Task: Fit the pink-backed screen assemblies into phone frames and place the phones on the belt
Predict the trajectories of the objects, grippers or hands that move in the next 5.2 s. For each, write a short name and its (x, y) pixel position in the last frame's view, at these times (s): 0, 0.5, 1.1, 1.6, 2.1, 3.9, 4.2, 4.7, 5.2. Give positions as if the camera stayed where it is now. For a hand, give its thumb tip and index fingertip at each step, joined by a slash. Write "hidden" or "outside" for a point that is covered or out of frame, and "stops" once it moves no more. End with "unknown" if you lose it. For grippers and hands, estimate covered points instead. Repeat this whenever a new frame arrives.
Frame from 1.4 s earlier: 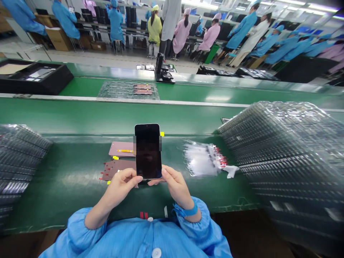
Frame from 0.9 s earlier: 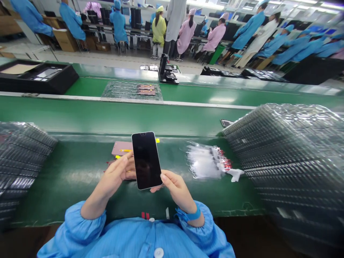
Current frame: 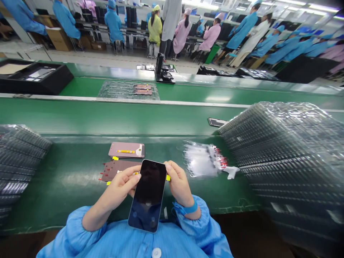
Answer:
assembled black-screen phone: (147, 195) (127, 139) (106, 123) (16, 120) stops
pink-backed screen assembly: (114, 170) (114, 170) (128, 165) (145, 180) (149, 186) (146, 163) (157, 158) (202, 152) (197, 152)
phone frame with black and silver interior: (217, 123) (217, 123) (217, 123) (217, 123) (217, 123) (217, 123) (217, 123) (179, 119) (165, 118)
clear protective film with red tab: hidden (124, 172) (129, 162) (142, 173) (145, 176) (214, 161) (203, 159) hidden hidden
left hand: (126, 177)/(131, 169) (101, 130)/(100, 126) (86, 130)/(82, 125) (125, 168)/(129, 164) (132, 172)/(133, 168) (116, 145)/(121, 143) (126, 141)/(128, 142) (157, 120)/(154, 123) (140, 122)/(139, 113)
right hand: (151, 166)/(151, 177) (131, 167)/(129, 164) (133, 176)/(126, 168) (138, 171)/(136, 160) (136, 177)/(131, 177) (214, 150)/(215, 153) (200, 148)/(203, 146) (183, 145)/(159, 144) (177, 144)/(159, 143)

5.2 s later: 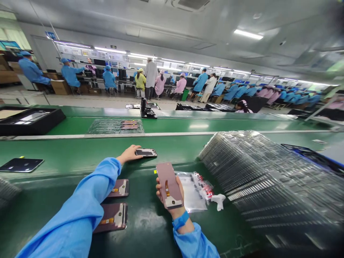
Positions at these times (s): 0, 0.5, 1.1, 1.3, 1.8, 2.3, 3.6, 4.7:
pink-backed screen assembly: (169, 186) (167, 189) (139, 218) (134, 223) (122, 227) (118, 226) (114, 226) (115, 206)
phone frame with black and silver interior: (146, 153) (117, 191) (114, 232) (115, 233) (112, 221) (112, 222) (111, 225) (115, 206)
left hand: (126, 157)/(125, 148) (91, 189)/(94, 171) (88, 237)/(103, 199) (93, 242)/(106, 200) (104, 250)/(110, 202) (103, 252)/(110, 202) outside/(109, 204) (89, 194)/(106, 191)
right hand: (161, 177)/(144, 178) (162, 186)/(151, 177) (129, 244)/(128, 207) (125, 251)/(123, 211) outside/(115, 222) outside/(114, 223) outside/(109, 228) (125, 224)/(118, 219)

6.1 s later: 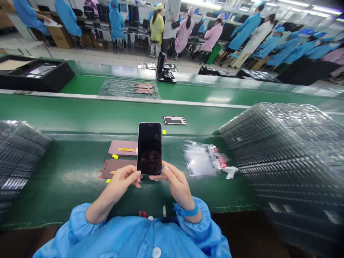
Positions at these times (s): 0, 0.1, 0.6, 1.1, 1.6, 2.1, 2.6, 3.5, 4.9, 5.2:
pink-backed screen assembly: (149, 148) (149, 148) (128, 144) (114, 120) (33, 107) stops
phone frame with black and silver interior: (149, 148) (149, 148) (128, 144) (114, 120) (33, 107) stops
pink-backed screen assembly: (115, 169) (115, 169) (115, 169) (123, 171) (133, 163) (149, 186) (150, 193) (143, 198) (168, 154) (171, 149)
clear protective film with red tab: hidden hidden (122, 169) (125, 168) (135, 159) (147, 177) (149, 183) (143, 187) hidden hidden
left hand: (126, 174)/(122, 182) (125, 174)/(121, 182) (108, 131)/(108, 129) (89, 113)/(84, 110) (112, 169)/(118, 164) (128, 174)/(134, 169) (132, 178)/(136, 179) (131, 168)/(128, 172) (139, 135)/(141, 136) (96, 116)/(94, 110)
right hand: (150, 168)/(139, 162) (149, 168)/(139, 161) (128, 160)/(124, 160) (123, 170)/(131, 171) (135, 172)/(130, 168) (144, 157)/(139, 155) (138, 163)/(139, 164) (132, 197)/(124, 196) (162, 149)/(140, 154) (165, 145)/(147, 147)

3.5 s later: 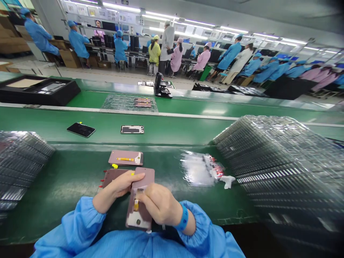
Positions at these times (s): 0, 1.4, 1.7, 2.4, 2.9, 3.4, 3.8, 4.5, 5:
pink-backed screen assembly: (140, 199) (161, 158) (166, 154) (177, 161) (172, 163) (150, 177) (147, 178) (144, 178) (141, 176)
phone frame with black and silver interior: (132, 130) (132, 130) (132, 130) (114, 126) (138, 184) (138, 188) (142, 189) (141, 183) (143, 184)
left hand: (130, 177)/(127, 181) (138, 145)/(140, 146) (98, 128)/(97, 122) (87, 123)/(81, 116) (104, 182)/(113, 159) (110, 193)/(118, 162) (117, 194)/(121, 163) (123, 196)/(124, 165) (123, 195)/(125, 165)
right hand: (130, 203)/(123, 202) (159, 158)/(139, 163) (163, 155)/(145, 157) (163, 155)/(143, 157) (150, 189)/(149, 161) (134, 202)/(131, 176) (135, 202)/(131, 176) (130, 206)/(129, 178) (128, 209)/(128, 179)

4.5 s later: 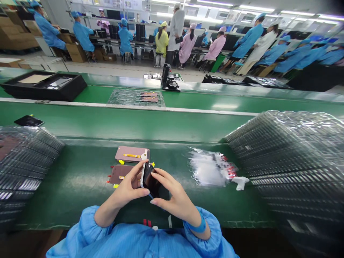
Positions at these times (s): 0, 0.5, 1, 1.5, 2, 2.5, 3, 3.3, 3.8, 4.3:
pink-backed screen assembly: (156, 185) (154, 183) (154, 183) (154, 185) (152, 185) (153, 182) (148, 182) (149, 182) (146, 172) (159, 157)
phone frame with black and silver interior: (148, 181) (150, 182) (151, 182) (152, 184) (151, 186) (152, 183) (148, 182) (149, 182) (146, 172) (159, 157)
left hand: (130, 194)/(131, 162) (130, 193)/(131, 162) (132, 193)/(133, 161) (131, 199)/(132, 163) (128, 205)/(132, 164) (130, 200)/(131, 163) (118, 162)/(127, 161) (120, 162)/(127, 163) (118, 157)/(127, 158) (135, 182)/(129, 190)
right hand: (137, 205)/(136, 176) (135, 207)/(134, 177) (135, 207)/(135, 176) (135, 206)/(135, 178) (134, 212)/(134, 181) (137, 198)/(133, 178) (146, 182)/(142, 193) (144, 187)/(148, 196) (142, 193)/(135, 188) (151, 179)/(145, 173)

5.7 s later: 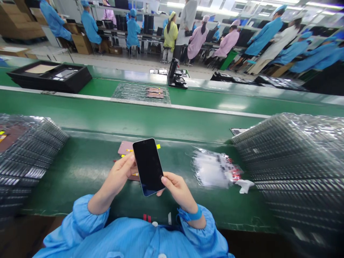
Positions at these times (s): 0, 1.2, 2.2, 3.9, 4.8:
pink-backed screen assembly: (149, 166) (122, 124) (87, 116) stops
phone frame with black and silver interior: (149, 166) (122, 124) (87, 116) stops
pink-backed screen assembly: (133, 173) (130, 173) (152, 191) (151, 170) (207, 159)
clear protective film with red tab: hidden (130, 170) (151, 183) (206, 218) (229, 171)
left hand: (120, 158)/(128, 156) (97, 113)/(95, 112) (136, 175)/(140, 169) (127, 151)/(129, 150) (170, 132)/(169, 141)
right hand: (146, 179)/(139, 182) (127, 181)/(122, 175) (151, 168)/(146, 166) (243, 198)/(233, 197) (196, 152)/(163, 153)

